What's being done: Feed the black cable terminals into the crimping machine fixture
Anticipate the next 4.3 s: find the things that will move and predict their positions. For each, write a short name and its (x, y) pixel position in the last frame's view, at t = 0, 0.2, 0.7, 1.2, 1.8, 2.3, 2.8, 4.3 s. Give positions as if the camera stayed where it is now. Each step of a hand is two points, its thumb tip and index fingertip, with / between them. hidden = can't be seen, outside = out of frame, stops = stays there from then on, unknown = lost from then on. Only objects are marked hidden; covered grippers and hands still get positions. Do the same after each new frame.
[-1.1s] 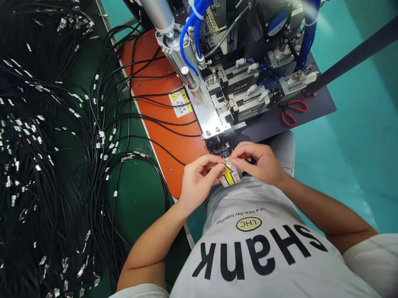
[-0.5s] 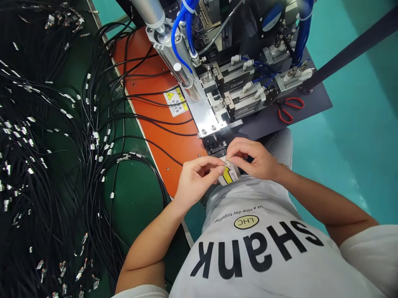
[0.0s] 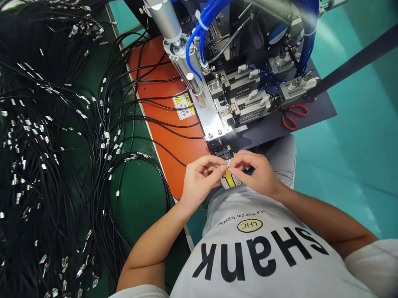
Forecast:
left hand: (227, 168)/(226, 165) (227, 168)/(225, 167) (225, 167)/(222, 168) (224, 166)/(222, 166) (229, 169)/(226, 169) (233, 175)/(230, 175) (228, 167)/(225, 168) (222, 165)/(224, 161)
right hand: (231, 169)/(232, 172) (231, 170)/(231, 172) (232, 165)/(228, 163) (233, 171)/(226, 167) (233, 164)/(233, 168) (236, 167)/(236, 171) (234, 167)/(227, 163) (237, 152)/(237, 156)

